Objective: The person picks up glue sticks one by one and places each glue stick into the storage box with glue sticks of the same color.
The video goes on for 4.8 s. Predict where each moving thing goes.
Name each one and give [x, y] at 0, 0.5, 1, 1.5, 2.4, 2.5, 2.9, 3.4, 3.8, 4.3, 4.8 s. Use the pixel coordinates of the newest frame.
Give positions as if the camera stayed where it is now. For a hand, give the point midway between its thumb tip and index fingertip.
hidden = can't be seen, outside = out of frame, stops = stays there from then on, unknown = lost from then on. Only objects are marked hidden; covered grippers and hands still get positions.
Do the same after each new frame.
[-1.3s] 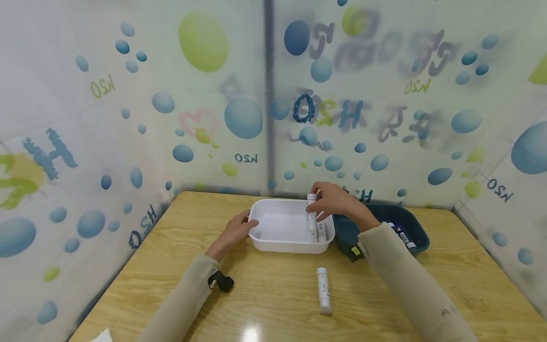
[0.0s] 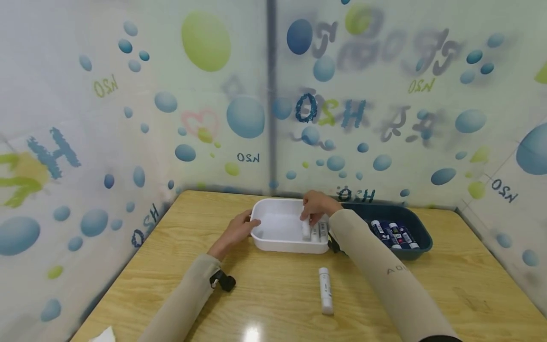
right hand: [298, 215] [299, 218] [301, 223] [300, 223] [301, 230] [302, 233] [312, 248] [315, 256] [317, 267] [315, 276] [316, 279]

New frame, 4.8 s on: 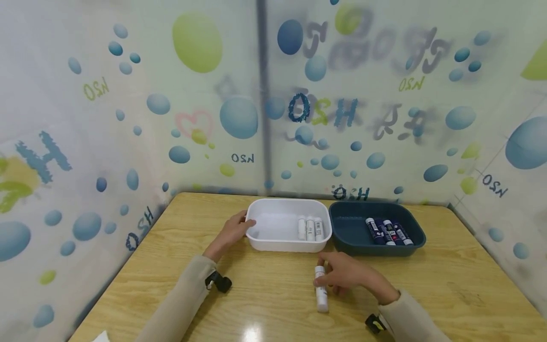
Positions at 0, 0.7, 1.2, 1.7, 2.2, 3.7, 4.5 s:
white glue stick: [321, 289] [321, 286] [324, 282] [325, 279] [326, 272] [307, 216] [295, 218]
right hand: [312, 278] [312, 276] [313, 272] [313, 268] [315, 261] [299, 209] [288, 210]

